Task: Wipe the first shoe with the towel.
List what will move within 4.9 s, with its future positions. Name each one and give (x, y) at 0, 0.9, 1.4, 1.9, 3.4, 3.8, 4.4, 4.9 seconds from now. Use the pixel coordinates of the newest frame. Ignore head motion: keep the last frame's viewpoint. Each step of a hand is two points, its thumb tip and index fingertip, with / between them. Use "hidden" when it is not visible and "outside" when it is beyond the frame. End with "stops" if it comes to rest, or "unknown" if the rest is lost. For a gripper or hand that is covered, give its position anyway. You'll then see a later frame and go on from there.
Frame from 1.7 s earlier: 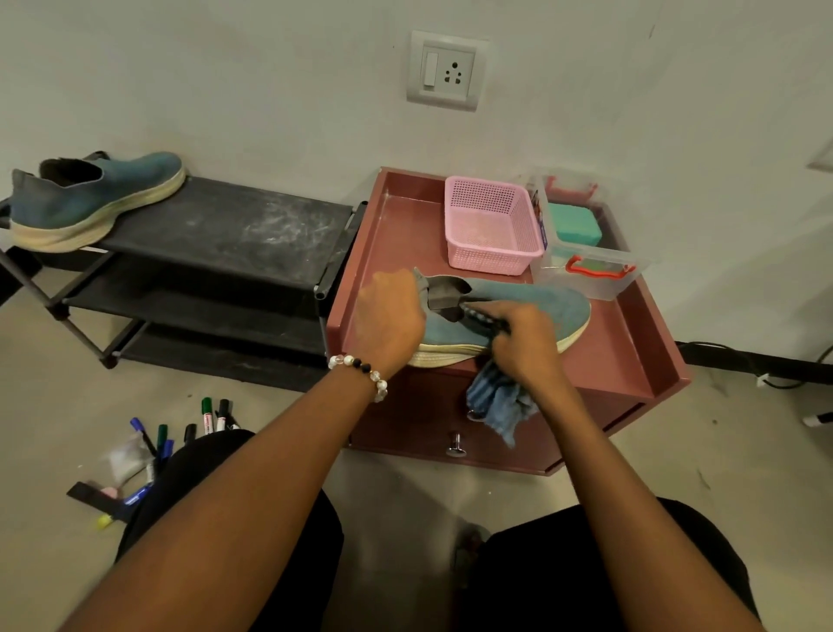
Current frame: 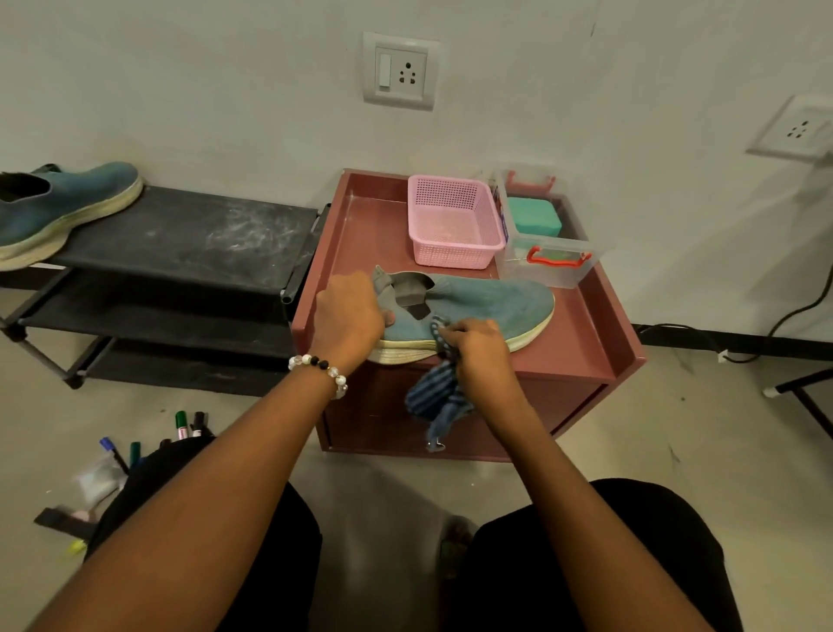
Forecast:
blue slip-on shoe: (453, 314) (445, 295) stops
blue checked towel: (439, 388) (432, 373) (483, 369) (495, 360) (488, 354) (519, 345) (454, 349) (398, 382)
left hand: (397, 312)/(366, 303) (381, 267)/(358, 297) (380, 273)/(356, 292) (378, 274)/(354, 291) (378, 277)/(354, 292) (379, 276)/(354, 291) (384, 281)/(347, 299) (385, 287)/(344, 298)
right hand: (457, 340)/(445, 332) (447, 320)/(439, 298) (504, 324)/(501, 292) (519, 311)/(515, 298) (496, 298)/(489, 281) (486, 343)/(483, 302) (480, 308)/(461, 276) (414, 366)/(374, 348)

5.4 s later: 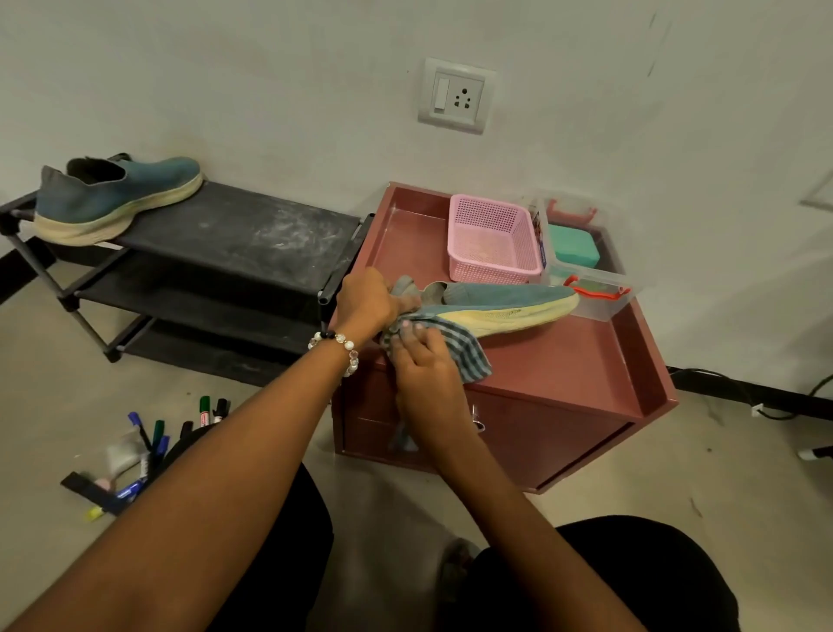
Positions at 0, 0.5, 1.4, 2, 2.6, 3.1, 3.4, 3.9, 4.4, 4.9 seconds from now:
blue slip-on shoe: (479, 309) (477, 314) (483, 317) (478, 326) (476, 329) (479, 328) (474, 328) stops
blue checked towel: (446, 349) (475, 369) (528, 384) (554, 393) (494, 397) (568, 355) (581, 365) (567, 385) (535, 406) (599, 393)
left hand: (420, 298)/(385, 306) (425, 299)/(388, 308) (426, 301)/(392, 311) (423, 299)/(400, 296) (434, 333)/(380, 301) (449, 314)/(432, 250) (424, 390)/(450, 364) (440, 366)/(454, 360) (452, 361)/(453, 368) (461, 349)/(456, 362)
right hand: (405, 366)/(398, 353) (495, 366)/(489, 323) (559, 350)/(550, 329) (586, 343)/(566, 318) (490, 373)/(464, 339) (611, 316)/(601, 291) (645, 315)/(640, 302) (525, 371)/(502, 349) (543, 360)/(533, 346) (545, 356)/(542, 356)

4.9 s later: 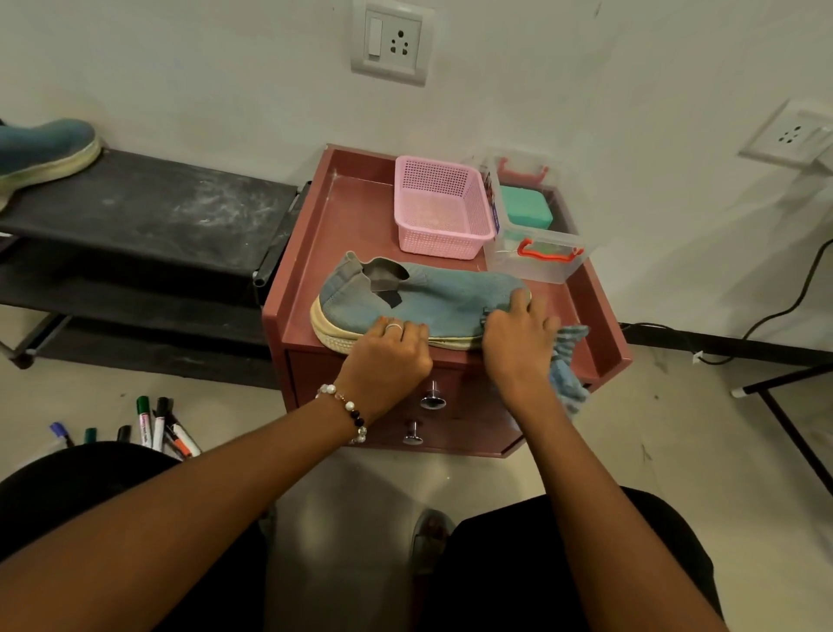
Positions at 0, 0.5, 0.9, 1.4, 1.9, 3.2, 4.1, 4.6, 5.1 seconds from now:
blue checked towel: (557, 358) (516, 370) (455, 379) (461, 371) (465, 374) (463, 381) (485, 380) (504, 380) (454, 382)
left hand: (413, 325)/(410, 339) (384, 340)/(392, 347) (380, 352)/(388, 356) (373, 355)/(387, 342) (378, 344)/(385, 337) (397, 320)/(398, 316) (397, 321)/(400, 311) (400, 321)/(403, 307) (396, 323)/(400, 313)
right hand: (502, 325)/(499, 325) (499, 314)/(496, 312) (455, 327)/(442, 313) (441, 328)/(407, 310) (432, 325)/(408, 311) (444, 329)/(429, 315) (463, 320)/(453, 312) (502, 319)/(491, 313) (465, 328)/(422, 315)

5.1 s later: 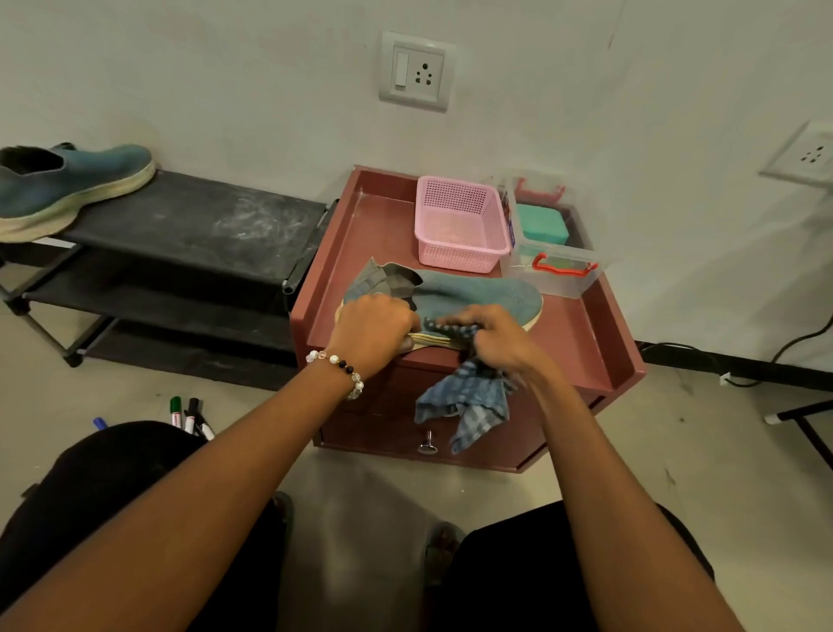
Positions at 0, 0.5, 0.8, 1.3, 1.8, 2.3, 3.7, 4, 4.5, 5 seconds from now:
blue checked towel: (466, 387) (511, 335) (485, 337) (499, 339) (557, 348) (469, 336) (551, 350) (501, 345) (543, 352) (529, 353)
left hand: (412, 329)/(416, 321) (462, 296)/(452, 272) (480, 286)/(477, 279) (444, 303)/(444, 245) (451, 337)/(464, 337) (398, 349)/(418, 315) (405, 315)/(412, 319) stops
right hand: (478, 335)/(437, 322) (523, 283)/(500, 281) (506, 297)/(501, 284) (527, 292)/(514, 287) (548, 318)/(559, 288) (443, 342)/(431, 309) (536, 324)/(533, 311) (479, 341)/(470, 325) (504, 336)/(501, 322) (530, 333)/(521, 310)

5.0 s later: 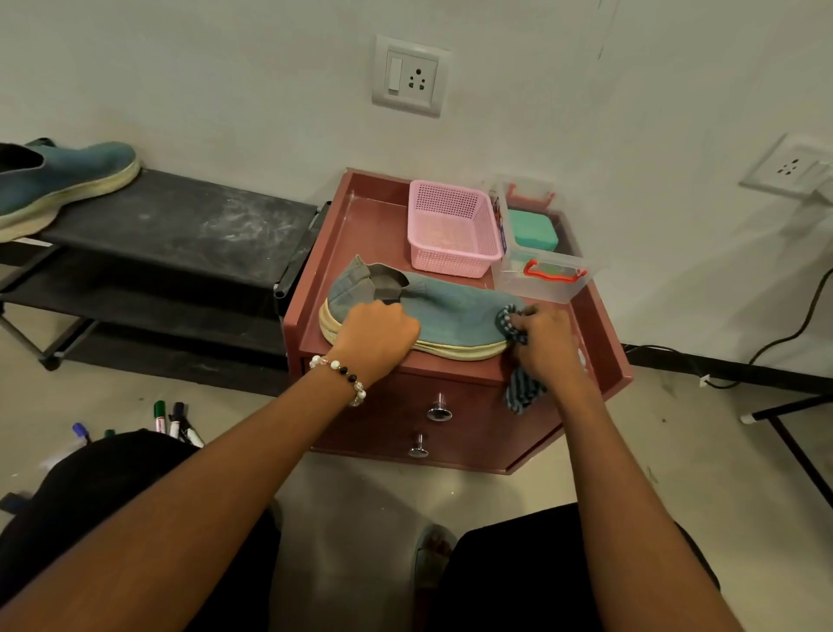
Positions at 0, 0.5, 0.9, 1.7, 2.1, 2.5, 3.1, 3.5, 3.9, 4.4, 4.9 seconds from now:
blue slip-on shoe: (426, 311) (421, 295) (419, 296) (418, 296) (419, 291) (419, 294) (419, 302) (420, 310) stops
blue checked towel: (521, 358) (451, 333) (489, 336) (506, 327) (447, 323) (507, 327) (429, 357) (494, 327) (458, 327) (506, 329) (475, 333)
left hand: (397, 325)/(403, 326) (414, 297)/(413, 296) (407, 293)/(414, 292) (404, 291)/(411, 291) (404, 284)/(412, 279) (403, 294)/(410, 290) (402, 307)/(412, 308) (386, 301)/(390, 293) (390, 326)/(387, 311) (385, 338)/(387, 331) (379, 330)/(387, 322)
right hand: (522, 339)/(513, 316) (460, 356)/(444, 311) (501, 314)/(487, 283) (497, 335)/(506, 290) (447, 333)/(438, 317) (527, 322)/(524, 289) (444, 347)/(418, 326) (517, 298)/(505, 272) (456, 324)/(454, 288) (509, 327)/(493, 312) (477, 334)/(461, 312)

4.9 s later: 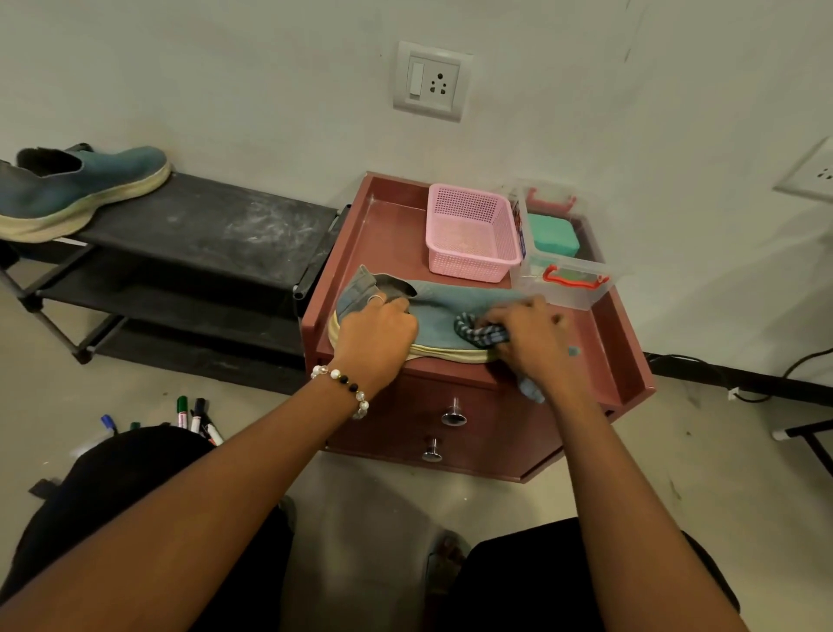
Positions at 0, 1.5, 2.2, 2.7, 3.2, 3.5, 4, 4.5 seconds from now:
blue checked towel: (492, 339) (473, 337) (455, 352) (520, 346) (534, 337) (449, 344) (482, 344) (538, 339)
right hand: (494, 339)/(477, 318) (449, 337)/(442, 323) (435, 342)/(428, 332) (480, 339)/(474, 332) (498, 336)/(495, 324) (435, 336)/(418, 322) (444, 329)/(444, 322) (511, 324)/(512, 318)

